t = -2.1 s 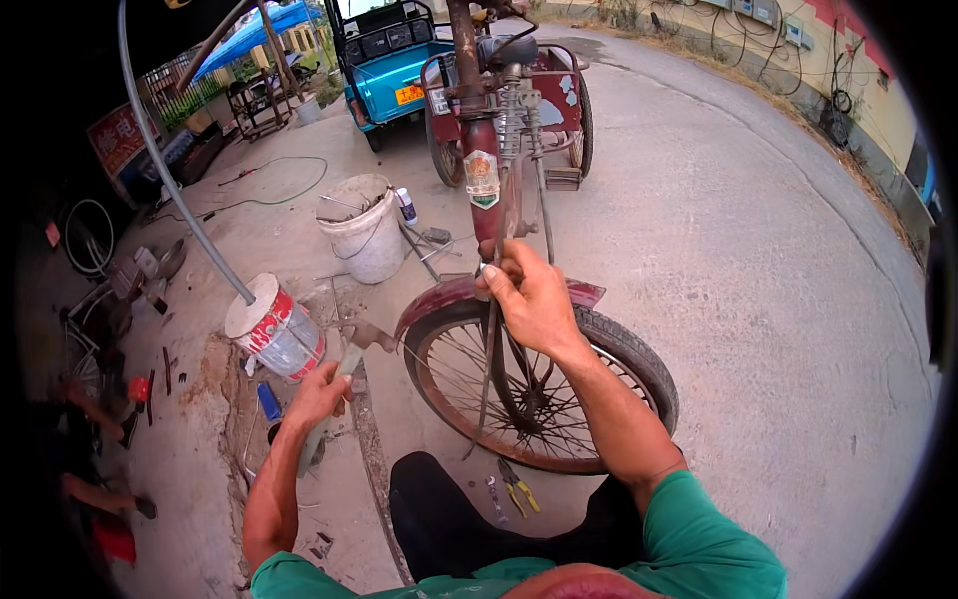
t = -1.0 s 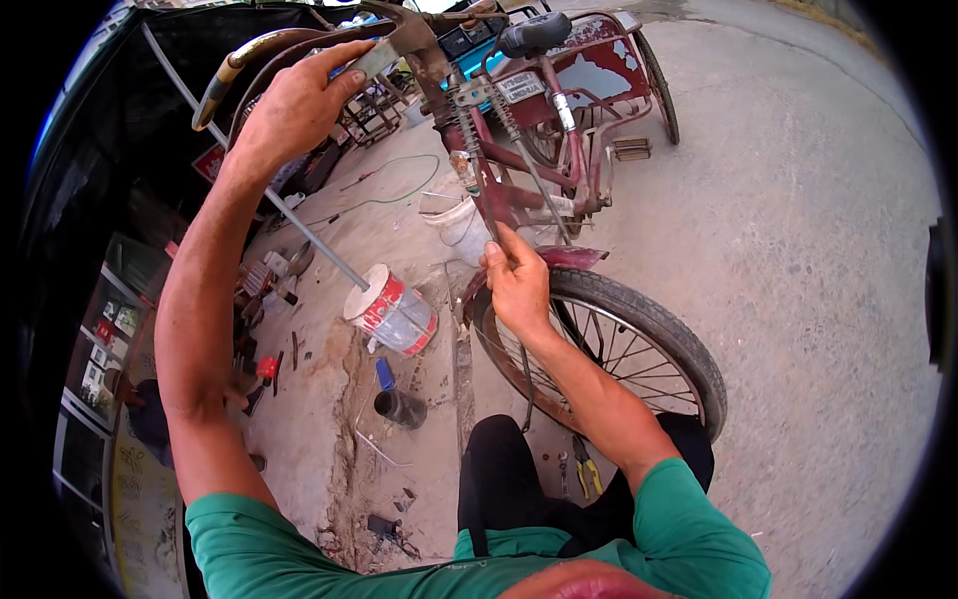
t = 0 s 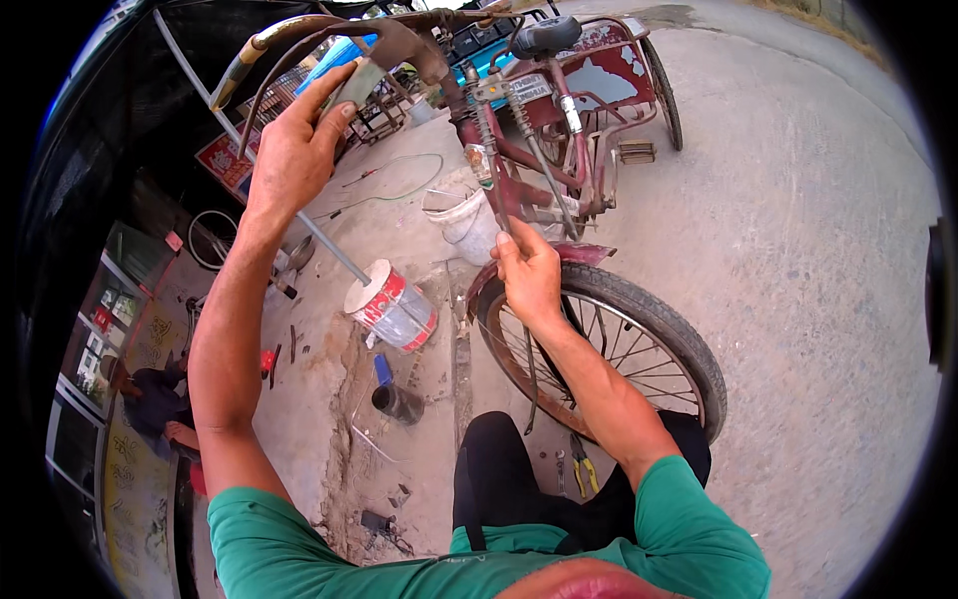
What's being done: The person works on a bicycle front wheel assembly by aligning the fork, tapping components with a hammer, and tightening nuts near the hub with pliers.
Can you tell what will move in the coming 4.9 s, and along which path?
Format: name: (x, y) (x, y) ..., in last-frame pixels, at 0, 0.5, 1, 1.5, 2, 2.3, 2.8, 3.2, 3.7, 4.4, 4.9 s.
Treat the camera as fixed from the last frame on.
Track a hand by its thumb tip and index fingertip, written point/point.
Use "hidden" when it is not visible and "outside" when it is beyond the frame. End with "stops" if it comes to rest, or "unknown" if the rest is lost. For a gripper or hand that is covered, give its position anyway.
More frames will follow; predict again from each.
hammer with a flat pale handle: (368, 72) (421, 318) (472, 430) hidden hidden hidden hidden hidden hidden hidden hidden
long steel fork rod with coil spring: (506, 228) (521, 263) (585, 262) (570, 261) (568, 258) (548, 263) (549, 262) (610, 248) (601, 253) (585, 250) (569, 257)
left hand: (346, 108)/(347, 68) (415, 336)/(410, 320) (470, 416)/(465, 414) (449, 90)/(450, 68) (489, 95)/(482, 62) (487, 98)/(477, 62) (476, 96)/(467, 68) (484, 97)/(468, 67) (491, 100)/(474, 70) (484, 97)/(467, 65) (482, 99)/(473, 67)
right hand: (499, 237)/(501, 224) (524, 312)/(512, 335) (574, 399)/(558, 419) (569, 419)/(548, 456) (564, 397)/(545, 417) (549, 411)/(525, 442) (559, 402)/(544, 426) (627, 404)/(627, 421) (602, 392)/(603, 408) (599, 394)/(584, 417) (582, 391)/(569, 421)

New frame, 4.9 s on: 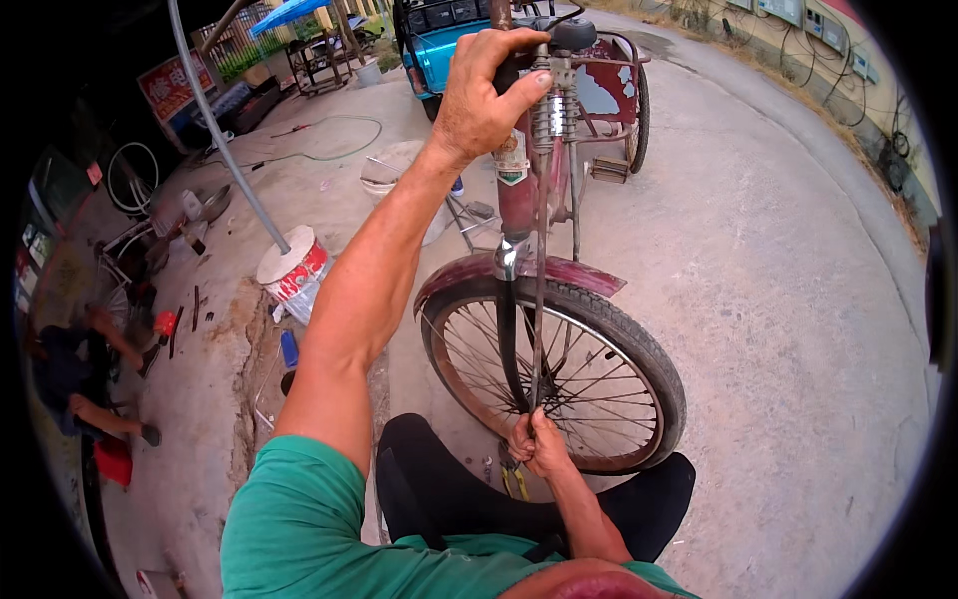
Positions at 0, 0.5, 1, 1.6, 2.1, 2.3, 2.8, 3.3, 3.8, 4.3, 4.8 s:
long steel fork rod with coil spring: (540, 267) (550, 263) (546, 267) (589, 268) (563, 267) (558, 270) (543, 264) (555, 265) (564, 264) (553, 270) (547, 269)
left hand: (542, 79)/(542, 40) (539, 77)/(541, 36) (540, 77)/(548, 37) (539, 77)/(544, 39) (538, 77)/(540, 41) (540, 76)/(546, 34) (536, 83)/(534, 24) (534, 79)/(530, 28) (541, 79)/(536, 33) (544, 77)/(545, 32) (549, 88)/(521, 41)
right hand: (540, 408)/(522, 438) (549, 408)/(530, 425) (547, 424)/(537, 464) (612, 417)/(600, 455) (560, 411)/(543, 430) (550, 412)/(530, 429) (539, 415)/(510, 448) (547, 437)/(528, 460) (555, 421)/(540, 440) (551, 442)/(537, 484) (549, 421)/(526, 443)

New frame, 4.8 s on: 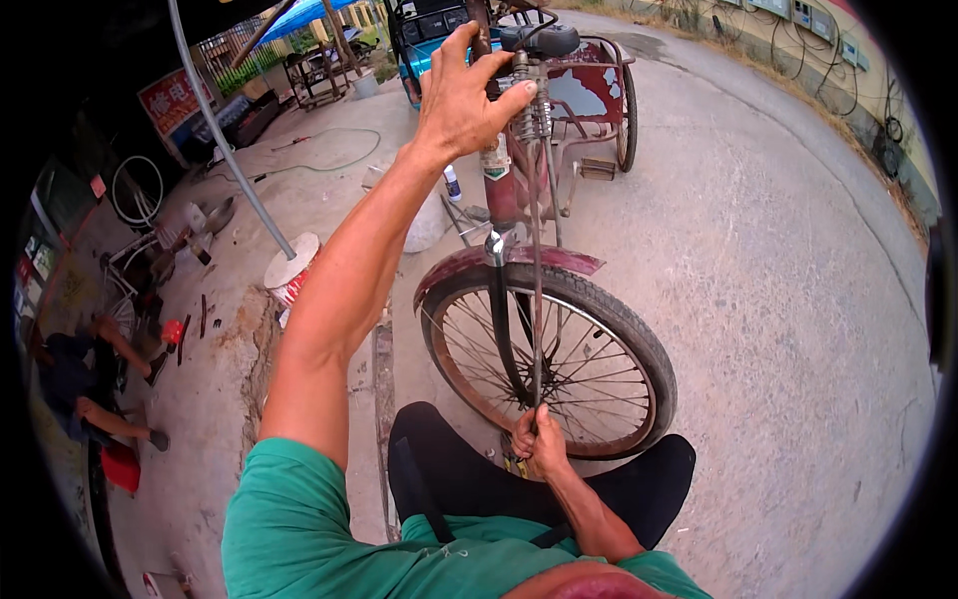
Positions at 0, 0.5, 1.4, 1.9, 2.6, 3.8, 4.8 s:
long steel fork rod with coil spring: (537, 262) (544, 262) (548, 261) (560, 260) (549, 261) (547, 258) (554, 343)
left hand: (526, 94)/(501, 54) (534, 95)/(509, 57) (536, 96)/(509, 59) (539, 96)/(509, 58) (536, 100)/(508, 63) (535, 100)/(507, 62) (446, 244)/(449, 225)
right hand: (545, 405)/(524, 428) (540, 401)/(524, 419) (544, 408)/(539, 412) (558, 404)/(547, 419) (559, 390)/(546, 413) (555, 376)/(544, 386) (558, 378)/(540, 400)

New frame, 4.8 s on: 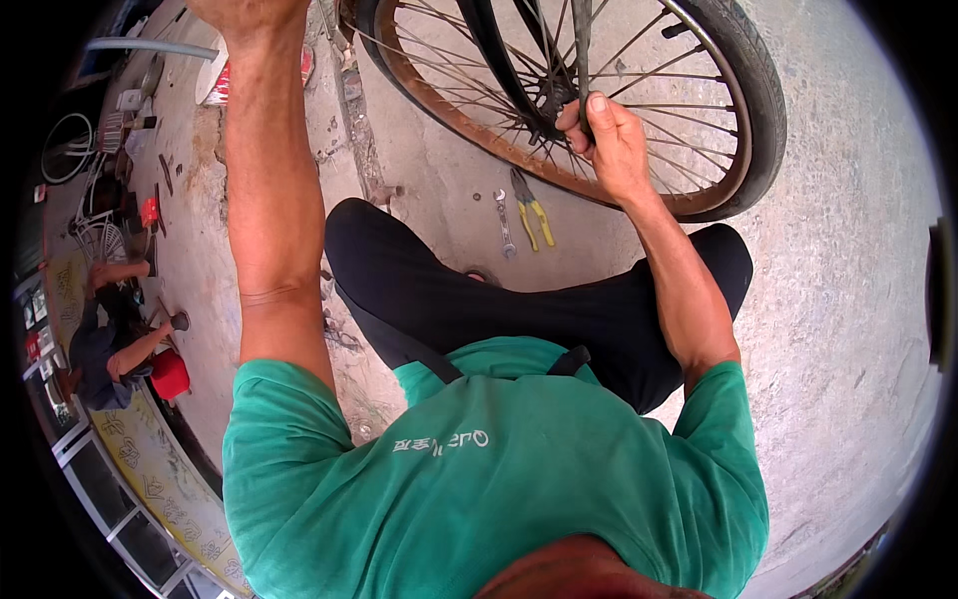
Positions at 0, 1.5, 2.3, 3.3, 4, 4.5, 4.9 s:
long steel fork rod with coil spring: (582, 37) outside outside stops
right hand: (593, 92)/(562, 125) (582, 87)/(556, 117) (567, 83)/(546, 113) stops

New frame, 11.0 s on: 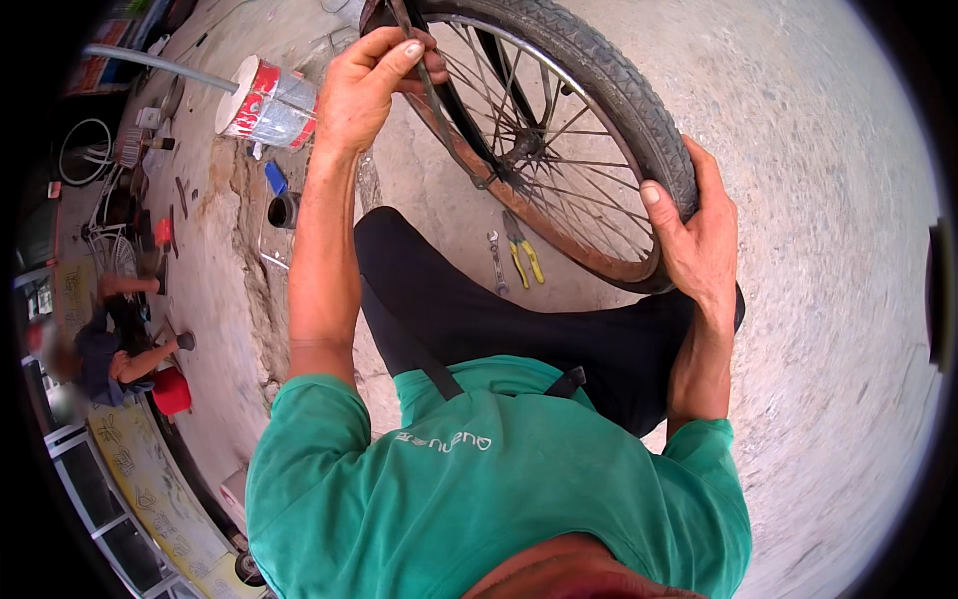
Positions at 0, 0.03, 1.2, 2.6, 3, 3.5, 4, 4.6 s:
long steel fork rod with coil spring: (407, 30) (401, 30) outside outside outside outside (512, 16) (509, 19)
spoked front wheel with fork and red fender: (542, 135) (536, 136) (524, 127) (531, 132) stops
left hand: (415, 42)/(428, 41) (409, 43)/(423, 42) (456, 186)/(478, 215) (459, 156)/(493, 185) (470, 150)/(492, 165) (475, 161)/(485, 160) (496, 182)/(500, 165) (490, 195)/(495, 180)
right hand: (644, 183)/(676, 140) (633, 193)/(666, 145) (639, 189)/(661, 145) (416, 13)/outside outside/(424, 3) outside (477, 15)/(446, 55) (473, 15)/(461, 82)

